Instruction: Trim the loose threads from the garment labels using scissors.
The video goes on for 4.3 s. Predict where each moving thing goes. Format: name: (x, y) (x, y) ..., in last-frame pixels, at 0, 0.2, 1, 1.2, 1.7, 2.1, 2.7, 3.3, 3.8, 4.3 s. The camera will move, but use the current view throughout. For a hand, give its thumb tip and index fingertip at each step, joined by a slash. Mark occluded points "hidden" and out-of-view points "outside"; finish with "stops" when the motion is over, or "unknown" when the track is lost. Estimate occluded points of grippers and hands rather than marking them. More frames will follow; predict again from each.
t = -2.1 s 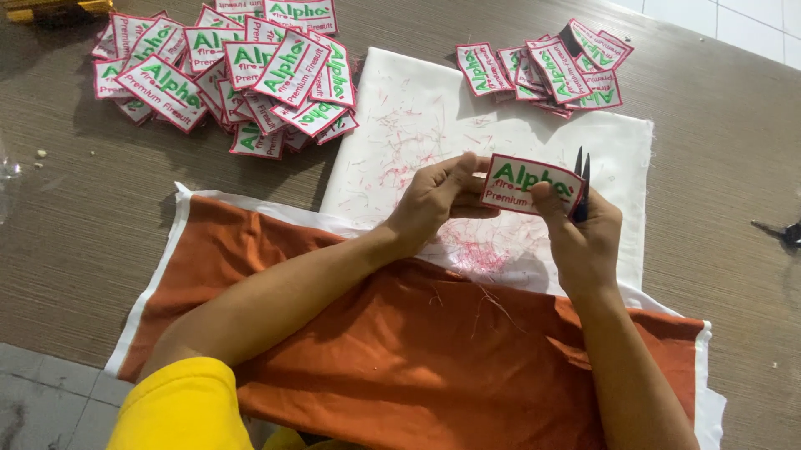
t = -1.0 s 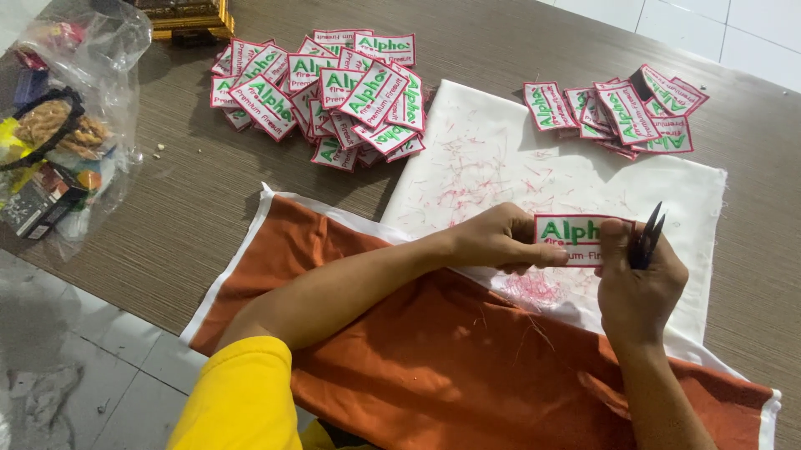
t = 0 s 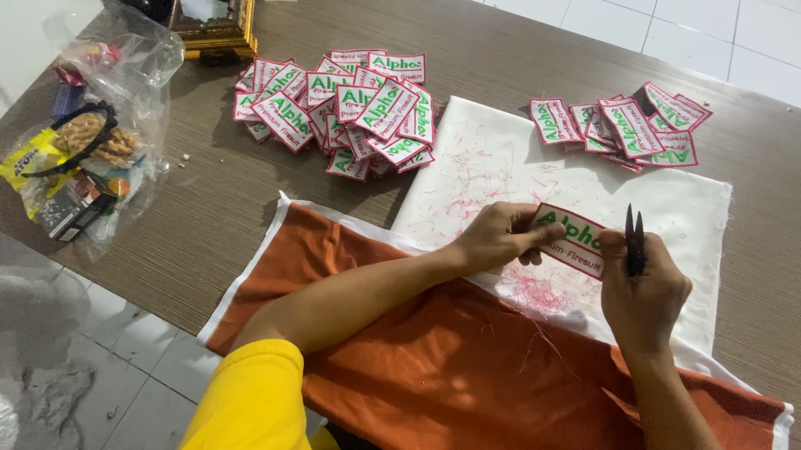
white embroidered Alpha label with red border: (573, 240) (574, 240) (583, 232) (612, 228) (604, 235) (567, 246) (565, 258) (582, 248) (618, 218) (575, 234)
black thread snips: (635, 243) (646, 246) (636, 251) (672, 251) (671, 256) (614, 239) (599, 245) (632, 253) (660, 240) (648, 257)
left hand: (559, 232)/(555, 240) (561, 228)/(553, 244) (551, 210)/(549, 222) (529, 186)/(530, 199) (518, 166)/(533, 176) (560, 229)/(565, 224) (564, 241)/(571, 233) (557, 228)/(554, 225) (535, 210)/(548, 169) (554, 232)/(570, 210)
right hand: (612, 233)/(613, 246) (628, 230)/(624, 257) (613, 225)/(610, 269) (655, 226)/(636, 267) (643, 227)/(616, 267) (623, 231)/(597, 249) (603, 239)/(589, 261) (608, 236)/(601, 245) (631, 235)/(635, 243) (602, 233)/(640, 231)

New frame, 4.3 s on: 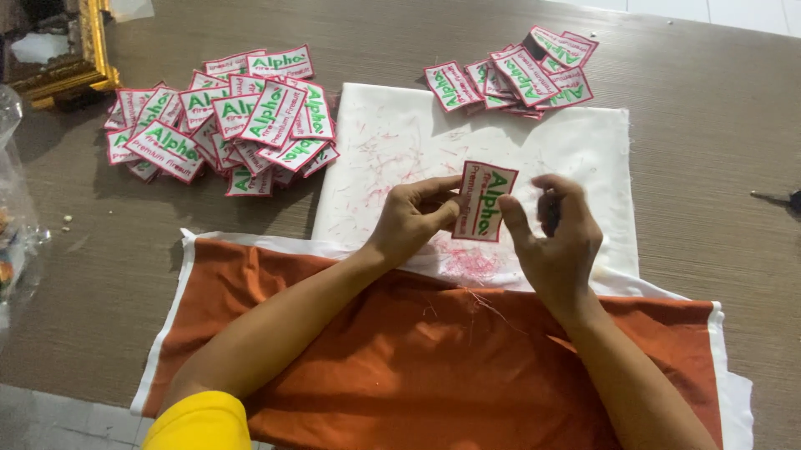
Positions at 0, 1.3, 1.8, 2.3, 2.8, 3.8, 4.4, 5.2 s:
white embroidered Alpha label with red border: (483, 201) (462, 220) (458, 218) (457, 225) (458, 225) (453, 230) (454, 228) (459, 225)
black thread snips: (549, 207) (522, 212) (520, 206) (517, 212) (516, 211) (507, 225) (517, 216) (521, 215)
left hand: (463, 204)/(473, 179) (470, 208)/(481, 195) (469, 205)/(477, 191) (468, 209)/(481, 196) (463, 212)/(477, 203) (469, 220)/(480, 218) (467, 218)/(481, 210) (465, 212)/(480, 201)
right hand: (504, 195)/(538, 184) (494, 208)/(495, 210) (500, 205)/(526, 197) (497, 209)/(517, 205) (504, 210)/(520, 209) (489, 230)/(516, 222) (497, 217)/(525, 214) (499, 216)/(527, 211)

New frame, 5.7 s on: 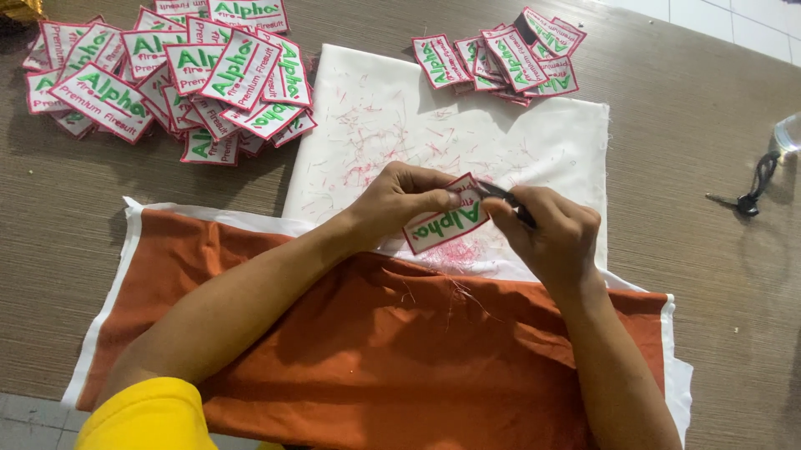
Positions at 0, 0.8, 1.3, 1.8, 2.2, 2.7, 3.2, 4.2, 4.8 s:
white embroidered Alpha label with red border: (444, 214) (489, 182) (475, 174) (476, 166) (488, 176) (489, 190) (486, 191) (491, 213) (465, 232)
black thread snips: (507, 201) (553, 179) (577, 167) (519, 187) (516, 195) (509, 201) (508, 208) (545, 208) (524, 212)
left hand: (455, 201)/(468, 189) (407, 133)/(414, 124) (459, 185)/(467, 174) (462, 184)/(460, 166) (465, 189)/(473, 175) (469, 197)/(478, 189) (467, 199)/(475, 191) (470, 217)/(477, 209) (472, 210)/(478, 201)
right hand: (487, 203)/(511, 202) (534, 164)/(523, 183) (580, 157)/(568, 142) (493, 178)/(512, 176) (496, 192)/(524, 184) (487, 197)/(518, 188) (483, 202)/(515, 197) (491, 207)/(524, 181) (493, 196)/(496, 202)

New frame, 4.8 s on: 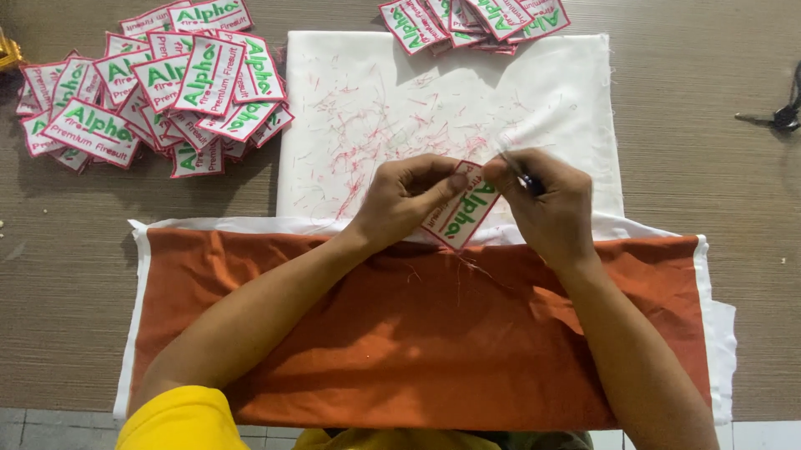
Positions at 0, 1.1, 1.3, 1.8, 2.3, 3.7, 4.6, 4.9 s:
white embroidered Alpha label with red border: (463, 205) (451, 196) (463, 183) (451, 169) (450, 155) (446, 175) stops
black thread snips: (523, 174) (516, 168) (513, 185) (495, 165) (491, 181) (503, 178) (493, 182) (491, 182)
left hand: (466, 181)/(471, 170) (449, 164)/(456, 152) (449, 162)/(456, 145) (447, 172)/(450, 147) (445, 170)/(445, 126) (452, 185)/(455, 165) (453, 185)/(452, 171) (452, 186)/(453, 175)
right hand: (487, 162)/(492, 168) (494, 172)/(523, 160) (476, 173)/(483, 183) (483, 168)/(504, 146) (473, 180)/(500, 169) (482, 175)/(511, 167) (472, 180)/(506, 172) (470, 179)/(501, 169)

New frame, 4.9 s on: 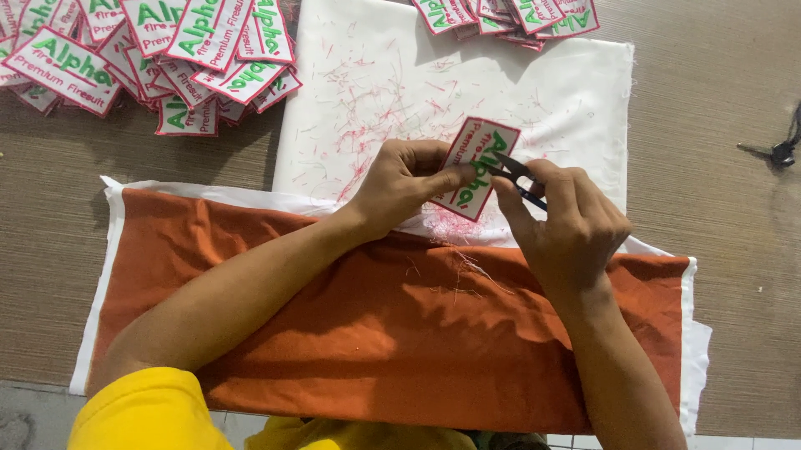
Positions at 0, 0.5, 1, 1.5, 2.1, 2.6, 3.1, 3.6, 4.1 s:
white embroidered Alpha label with red border: (474, 169) (477, 167) (478, 170) (481, 173) (481, 173) (482, 174) (477, 176) (484, 184) (549, 145)
black thread snips: (518, 177) (518, 181) (527, 182) (528, 177) (523, 175) (521, 177) (524, 184) (558, 183) (631, 149)
left hand: (476, 176)/(478, 165) (479, 170)/(482, 166) (483, 175)/(485, 170) (475, 183)/(483, 166) (477, 172)/(485, 162) (477, 175)/(484, 163) (478, 178)/(483, 173) (483, 188)/(489, 179) (486, 217)/(493, 194)
right hand: (497, 171)/(530, 165) (505, 176)/(519, 176) (509, 176)/(527, 175) (505, 173)/(532, 170) (499, 173)/(534, 169) (496, 176)/(530, 171) (497, 179)/(522, 173) (510, 170)/(525, 163) (612, 138)/(583, 153)

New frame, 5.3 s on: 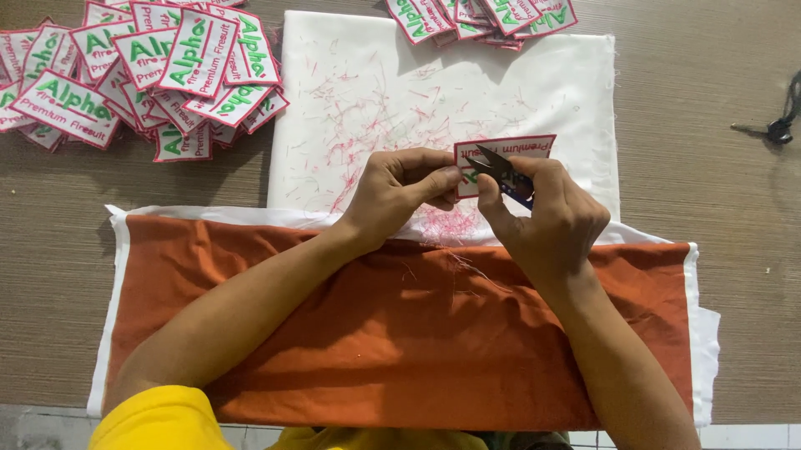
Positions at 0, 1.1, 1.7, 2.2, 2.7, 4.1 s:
white embroidered Alpha label with red border: (503, 166) (503, 155) (493, 149) (508, 167) (499, 168) (469, 140)
black thread snips: (504, 176) (522, 172) (503, 183) (542, 181) (509, 192) (525, 170)
left hand: (457, 171)/(461, 160) (456, 169)/(462, 152) (461, 176)/(462, 150) (457, 186)/(466, 151) (458, 185)/(451, 151) (457, 170)/(447, 144)
right hand: (485, 172)/(518, 162) (498, 169)/(528, 164) (489, 178)/(515, 173) (518, 186)/(533, 169) (491, 195)/(513, 181) (501, 173)/(529, 165)

